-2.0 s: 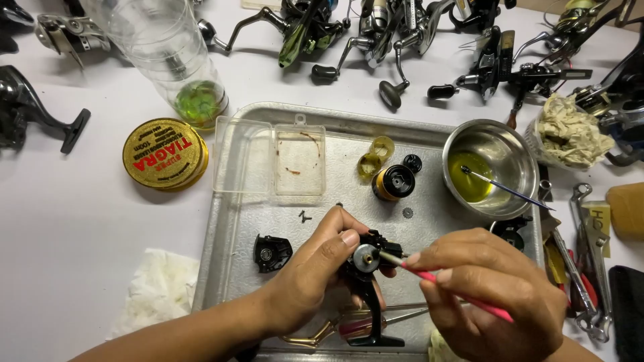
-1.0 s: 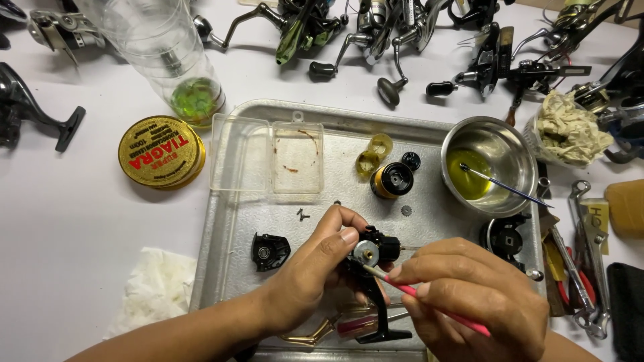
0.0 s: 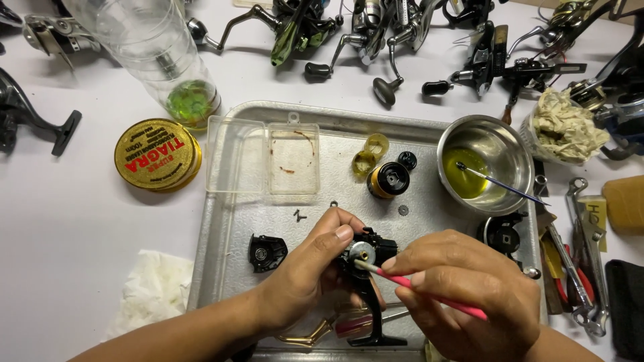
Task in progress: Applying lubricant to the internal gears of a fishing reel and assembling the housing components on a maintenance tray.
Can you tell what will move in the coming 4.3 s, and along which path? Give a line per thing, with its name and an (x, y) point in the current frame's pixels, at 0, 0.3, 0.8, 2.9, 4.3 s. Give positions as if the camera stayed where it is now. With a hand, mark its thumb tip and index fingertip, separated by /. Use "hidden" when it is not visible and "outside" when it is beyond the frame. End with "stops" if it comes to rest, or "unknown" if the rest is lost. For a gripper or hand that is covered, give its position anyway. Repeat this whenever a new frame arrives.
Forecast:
pink-handled brush: (420, 288) (414, 287) (417, 300) (463, 337) (397, 258)
left hand: (350, 229)/(361, 241) (355, 237)/(366, 247) (353, 232)/(363, 242) (341, 224)/(348, 230) (347, 237)/(359, 247)
right hand: (399, 289)/(419, 280) (392, 287)/(413, 281) (397, 296)/(415, 298) (455, 361)/(454, 320) (380, 266)/(395, 258)

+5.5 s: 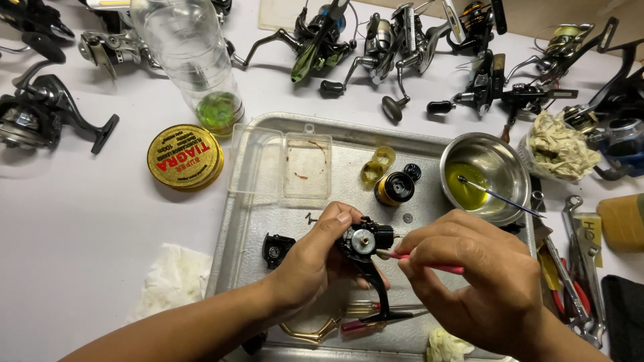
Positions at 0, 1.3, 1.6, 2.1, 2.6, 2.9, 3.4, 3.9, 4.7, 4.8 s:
black reel body with silver gear: (365, 255) (356, 270) (354, 270) (359, 246) (386, 232) (394, 235) (400, 251) (391, 237) (343, 180) (340, 178)
pink-handled brush: (425, 262) (337, 147) stops
left hand: (347, 215)/(360, 227) (354, 224)/(363, 239) (352, 226)/(363, 241) (338, 215)/(343, 215) (360, 225)/(361, 202) (364, 218)/(381, 206) (373, 235)/(371, 232) (364, 232)/(356, 222) (314, 188)/(305, 180) (311, 187)/(301, 179)
right hand: (403, 260)/(412, 263) (334, 153)/(331, 140) (338, 153)/(336, 140) (463, 151)/(465, 141) (415, 239)/(405, 218) (426, 232)/(417, 203) (426, 230)/(412, 187) (444, 207)/(442, 171) (477, 193)/(485, 186) (468, 192)/(475, 187)

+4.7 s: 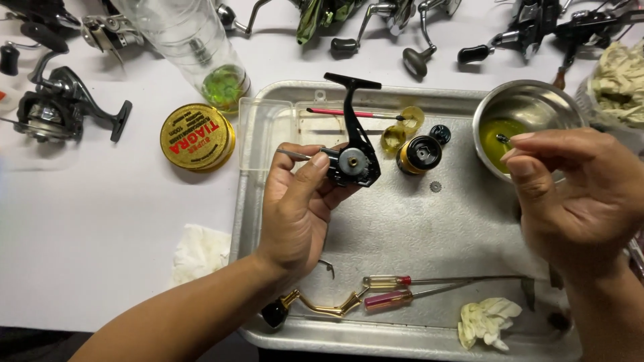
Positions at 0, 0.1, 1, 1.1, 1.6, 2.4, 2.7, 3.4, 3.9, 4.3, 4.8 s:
black reel body with silver gear: (354, 150) (350, 149) (327, 135) (334, 138) (352, 150) (367, 160) (379, 172) (394, 183) (396, 186) (399, 189) (403, 191)
small bent metal clip: (328, 267) (328, 267) hidden hidden hidden (436, 197) (432, 187) (421, 196) (424, 207) (427, 208) (431, 208)
left hand: (321, 161)/(312, 153) (318, 160)/(309, 152) (299, 156)/(288, 153) (306, 158)/(294, 154) (321, 166)/(314, 160) (331, 168)/(326, 166) (341, 177)/(337, 172) (360, 194)/(353, 184) (364, 199)/(352, 188) (369, 207)/(353, 191) (377, 217)/(356, 201)
right hand: (516, 154)/(526, 144) (503, 154)/(512, 147) (346, 257)/(355, 258) (357, 255)/(361, 256) (363, 262)/(367, 264) (449, 203)/(442, 193) (441, 203)/(440, 174) (424, 204)/(436, 192) (422, 206)/(437, 197) (425, 207)/(441, 197) (426, 206)/(447, 198)

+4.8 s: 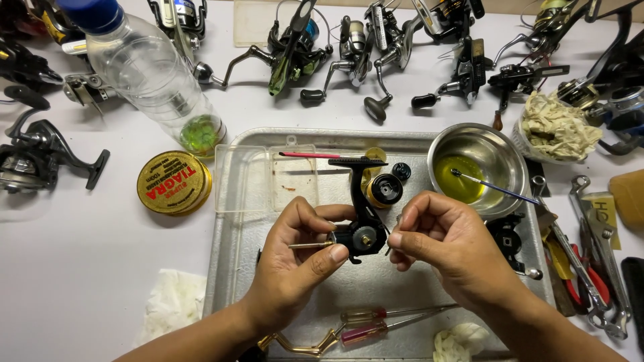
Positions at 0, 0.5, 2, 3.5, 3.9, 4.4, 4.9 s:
black reel body with silver gear: (364, 225) (365, 226) (363, 223) (338, 201) (328, 196) (275, 167) (263, 149)
small bent metal clip: (390, 239) (391, 239) (383, 227) hidden hidden hidden hidden
left hand: (342, 251)/(324, 236) (345, 253)/(324, 238) (341, 247)/(323, 232) (296, 210)/(300, 197) (288, 204)/(306, 191) (218, 181)/(251, 160) (207, 163)/(239, 146)
right hand: (389, 237)/(407, 229) (389, 237)/(407, 230) (382, 234)/(387, 230) (536, 161)/(511, 166) (477, 184)/(455, 191) (441, 195)/(448, 190) (307, 280)/(307, 263)

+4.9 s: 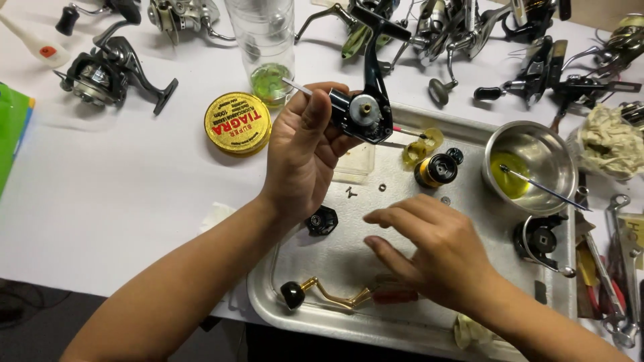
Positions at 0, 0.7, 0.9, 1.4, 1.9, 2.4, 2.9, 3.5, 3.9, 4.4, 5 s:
black reel body with silver gear: (368, 100) (395, 119) (417, 136) (434, 156) (436, 164) (439, 165) (436, 170) (442, 191) (437, 221) (427, 232) (429, 234)
black reel side cover: (321, 221) (385, 242) (453, 239) (487, 198) (481, 208) (478, 211) (482, 210) (484, 218) (528, 208) (529, 203) (523, 197)
left hand: (319, 100)/(339, 93) (355, 127)/(363, 120) (378, 140)/(379, 141) (389, 160)/(388, 165) (393, 168)/(390, 174) (397, 169)/(394, 175) (394, 172)/(393, 174) (407, 187)/(406, 189) (412, 211)/(410, 212) (412, 223)/(394, 210) (404, 229)/(394, 188)
right hand: (367, 236)/(369, 220) (365, 268)/(380, 238) (426, 261)/(425, 231) (514, 190)/(468, 178) (504, 195)/(455, 188) (499, 194)/(452, 191) (503, 194)/(455, 191) (503, 196)/(459, 198) (554, 189)/(505, 186) (554, 186)/(509, 184) (552, 183)/(509, 177)

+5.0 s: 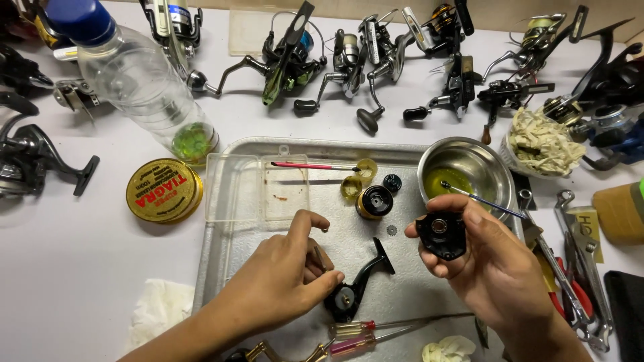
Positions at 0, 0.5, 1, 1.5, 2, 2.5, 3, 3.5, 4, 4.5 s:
black reel body with silver gear: (353, 290) (339, 290) stops
pink-handled brush: (316, 166) (316, 166) (316, 166) (316, 166) (315, 167) (347, 109) (415, 150) (413, 159) (457, 181) (469, 261)
black reel side cover: (442, 233) (407, 249) (354, 260) (341, 251) (332, 251) (327, 243) (322, 231) (324, 232) (328, 234) (344, 261)
left hand: (340, 279)/(327, 234) (347, 269)/(340, 249) (364, 308)/(351, 233) (353, 278)/(340, 233) (341, 271)/(347, 227) (340, 263)/(344, 209) (334, 250)/(336, 203) (337, 252)/(327, 214) (340, 257)/(337, 218) (350, 286)/(354, 238)
right hand: (471, 211)/(431, 209) (435, 241)/(391, 213) (383, 259)/(363, 231) (364, 250)/(361, 228) (313, 179)/(313, 164) (350, 130)/(337, 114) (416, 154)/(417, 148) (400, 165)/(401, 160) (453, 183)/(454, 171) (461, 257)/(472, 251)

